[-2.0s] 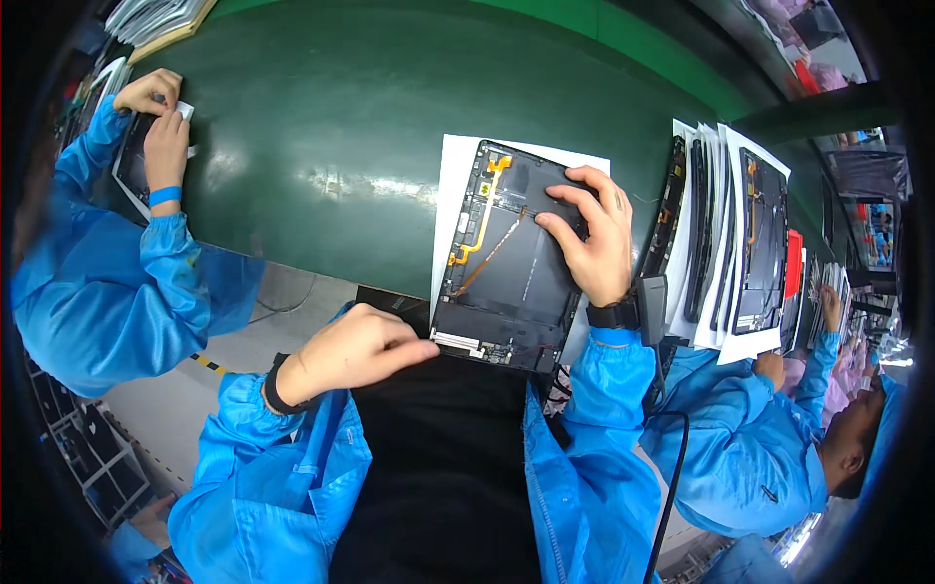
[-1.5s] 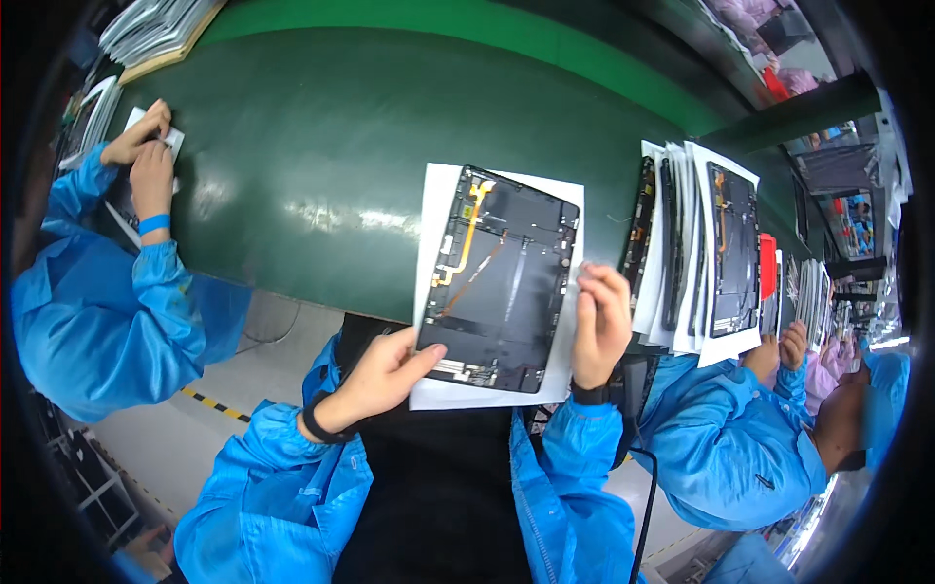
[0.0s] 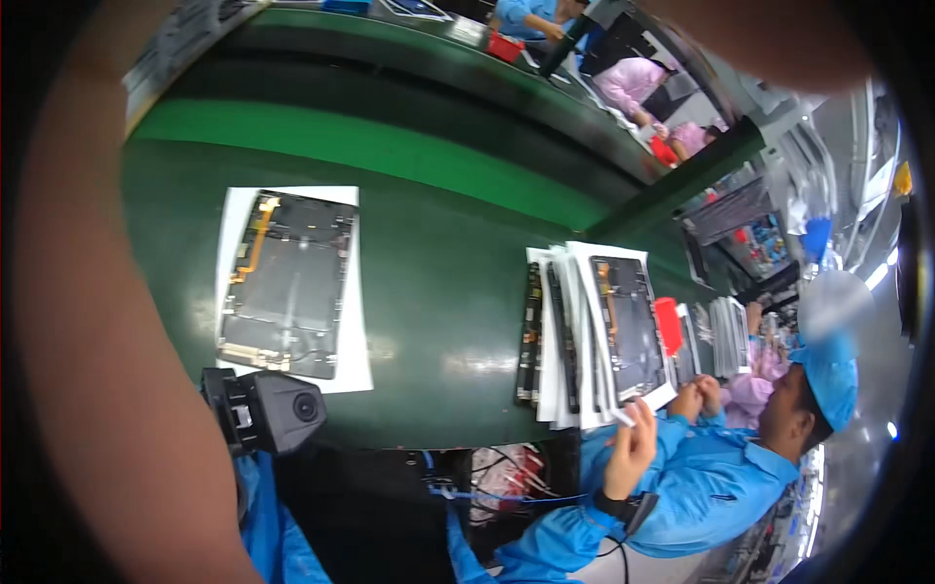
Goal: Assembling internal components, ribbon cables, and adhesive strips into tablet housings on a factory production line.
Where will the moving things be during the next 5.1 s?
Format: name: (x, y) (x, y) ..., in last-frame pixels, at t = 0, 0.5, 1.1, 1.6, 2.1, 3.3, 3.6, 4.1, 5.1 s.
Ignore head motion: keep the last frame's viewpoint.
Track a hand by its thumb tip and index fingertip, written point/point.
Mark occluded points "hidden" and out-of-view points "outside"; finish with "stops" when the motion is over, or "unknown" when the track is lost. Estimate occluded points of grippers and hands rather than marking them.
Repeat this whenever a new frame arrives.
black tablet housing on white sheet: (628, 324) (627, 319) (658, 314) (404, 415) (400, 444) (404, 450) (407, 453) (403, 453) (383, 400)
copper ribbon cable: hidden hidden hidden (384, 425) (381, 461) (386, 468) (386, 468) (386, 470) (364, 420)
left hand: (199, 419)/(125, 314) (491, 489)/(518, 328) (492, 469)/(505, 410) (379, 480)/(373, 423) (355, 517)/(347, 506) (347, 503)/(330, 469) (369, 498)/(370, 480) (364, 493)/(366, 475) (366, 460)/(382, 457)
right hand: (618, 421)/(624, 401) (631, 407)/(632, 395) (599, 415)/(605, 411) (456, 497)/(463, 482) (405, 427)/(407, 413) (407, 453)/(414, 445) (410, 438)/(415, 417) (409, 431)/(412, 419) (391, 456)/(391, 449)

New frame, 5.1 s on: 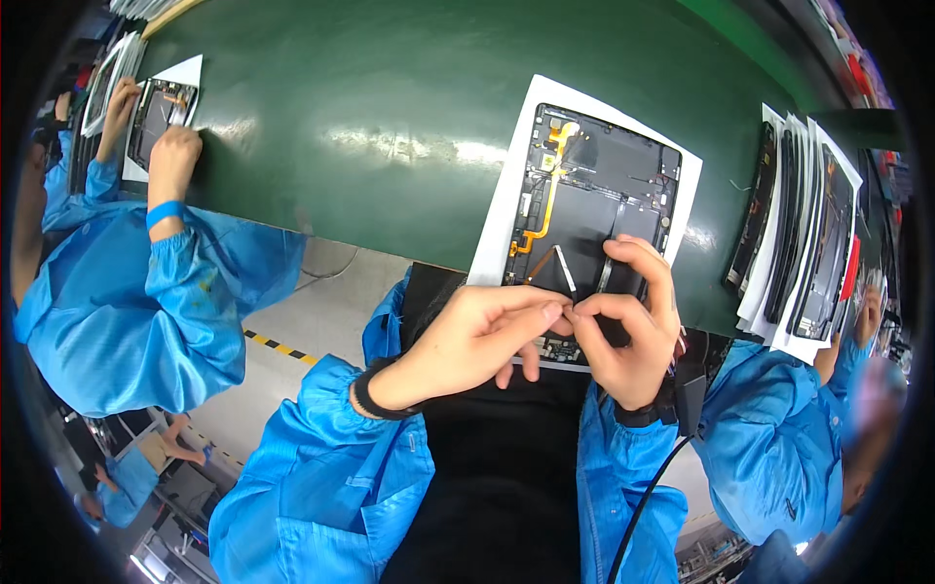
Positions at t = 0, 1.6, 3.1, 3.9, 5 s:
left hand: (550, 310)/(564, 305) (546, 304)/(559, 290) (547, 293)/(547, 273) (516, 311)/(543, 271) (528, 296)/(569, 247)
right hand: (578, 309)/(584, 302) (567, 296)/(571, 281) (568, 277)/(574, 257) (598, 212)/(607, 200) (600, 211)/(609, 203)

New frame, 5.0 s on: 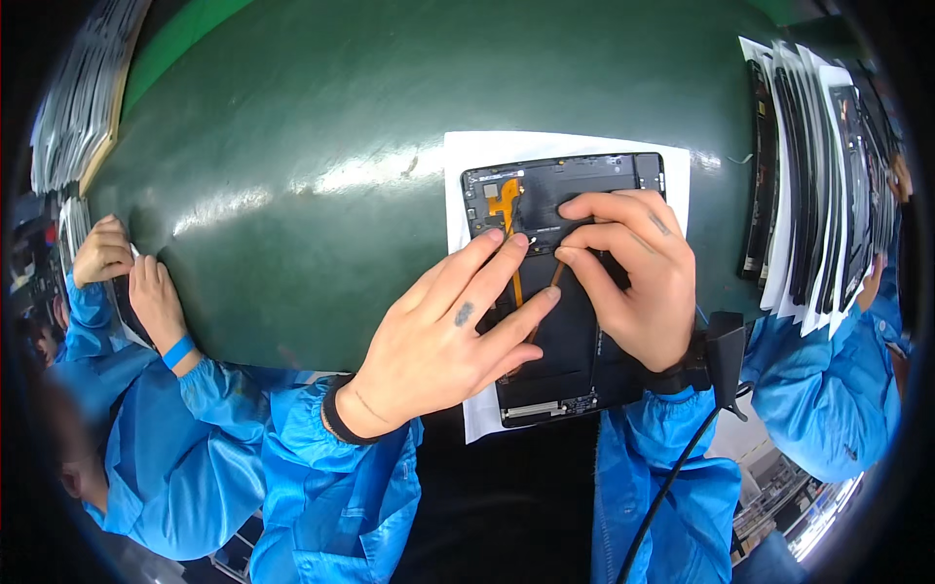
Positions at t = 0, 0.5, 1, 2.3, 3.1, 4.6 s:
copper ribbon cable: (549, 295) (530, 308) (522, 299) (544, 275) stops
black ribbon cable: (598, 343) (598, 343) (598, 325) (614, 405) (603, 388) (591, 449)
left hand: (520, 355)/(548, 300) (523, 324)/(550, 271) (528, 293)/(557, 238) (606, 451)/(628, 425) (592, 425)/(610, 404) (550, 505)/(575, 493)
right hand: (573, 251)/(579, 243) (572, 238)/(578, 231) (607, 232)/(613, 215) (602, 457)/(609, 467) (612, 405)/(623, 407) (772, 347)/(775, 338)

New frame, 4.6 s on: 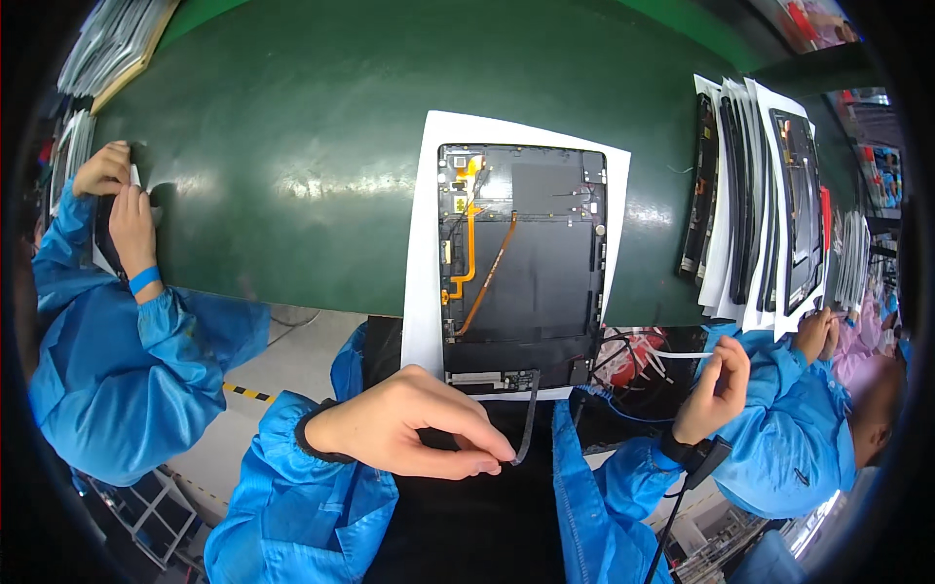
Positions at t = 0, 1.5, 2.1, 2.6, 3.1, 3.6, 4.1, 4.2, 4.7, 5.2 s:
black ribbon cable: (529, 420) (550, 259) (548, 246) (549, 248) (555, 264) (555, 257) (565, 269) (567, 270) (572, 285) (565, 305)
left hand: (484, 467)/(511, 452) (479, 404)/(527, 361) (479, 402)/(524, 359) (486, 397)/(524, 349) (492, 387)/(529, 326) (512, 346)/(539, 296) (513, 352)/(535, 284) (511, 352)/(539, 276) (506, 356)/(544, 250) (507, 352)/(539, 232)
right hand: (715, 358)/(718, 350) (551, 229)/(553, 216) (552, 228)/(551, 214) (552, 225)/(554, 211) (554, 228)/(558, 215) (554, 237)/(557, 224) (554, 239)/(557, 228) (554, 239)/(557, 229) (574, 223)/(569, 213) (591, 204)/(583, 192)

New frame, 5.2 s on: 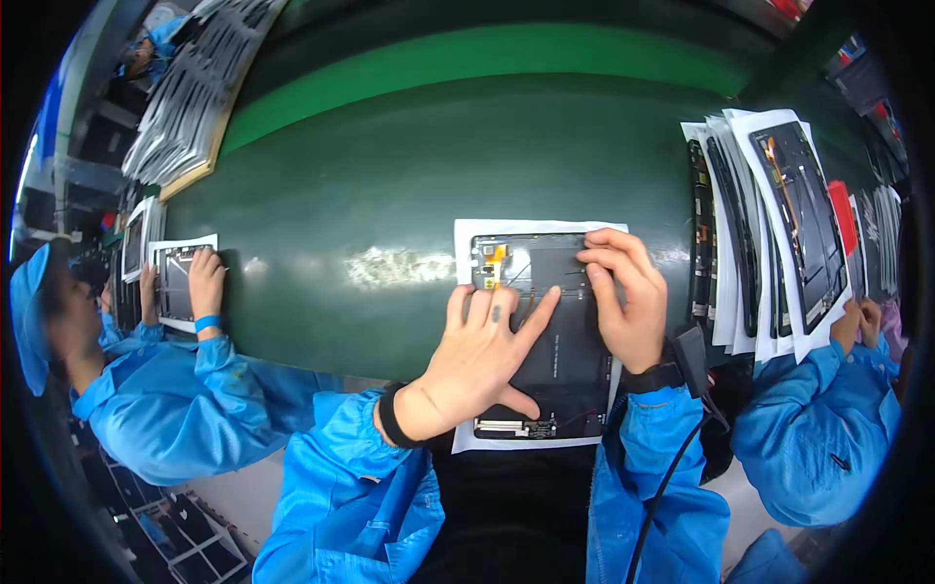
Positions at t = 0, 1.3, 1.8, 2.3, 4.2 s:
black tablet housing on white sheet: (541, 336) (524, 330) (362, 237) (203, 285) (203, 285)
left hand: (534, 409)/(554, 296) (431, 377)/(439, 370) (304, 308)/(320, 306) (412, 374)/(409, 369) (554, 362)/(594, 317)
right hand: (597, 264)/(588, 255) (613, 262)/(611, 251) (609, 261)/(605, 250) (594, 277)/(601, 270) (760, 369)/(764, 353)

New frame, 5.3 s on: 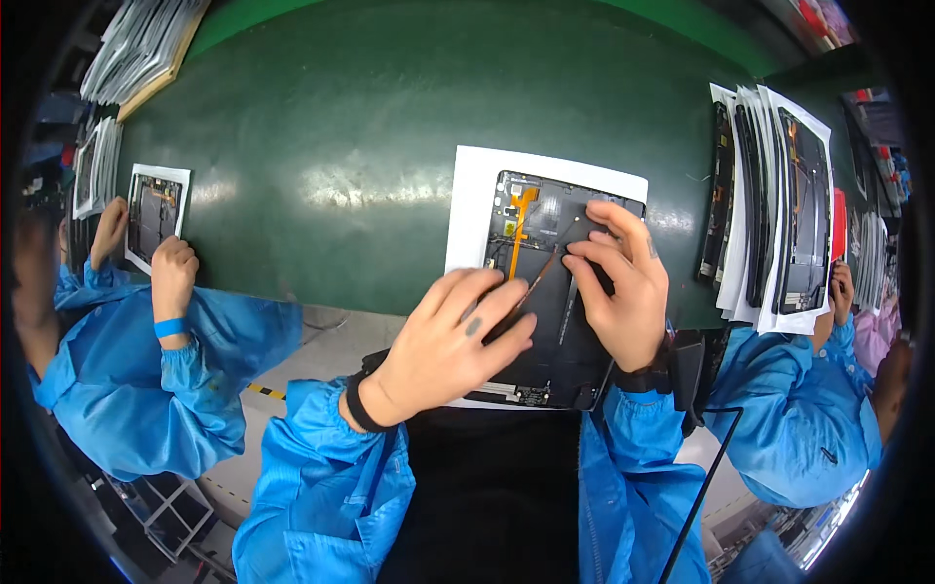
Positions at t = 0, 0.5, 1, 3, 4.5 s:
copper ribbon cable: (532, 288) (526, 308) (527, 318) (524, 327) (533, 299)
left hand: (510, 344)/(529, 322) (492, 317)/(510, 268) (519, 373)/(525, 355) (517, 361)/(515, 353) (490, 354)/(519, 325)
right hand: (574, 261)/(577, 241) (568, 263)/(572, 242) (550, 360)/(549, 347) (536, 347)/(534, 325) (560, 264)/(568, 257)

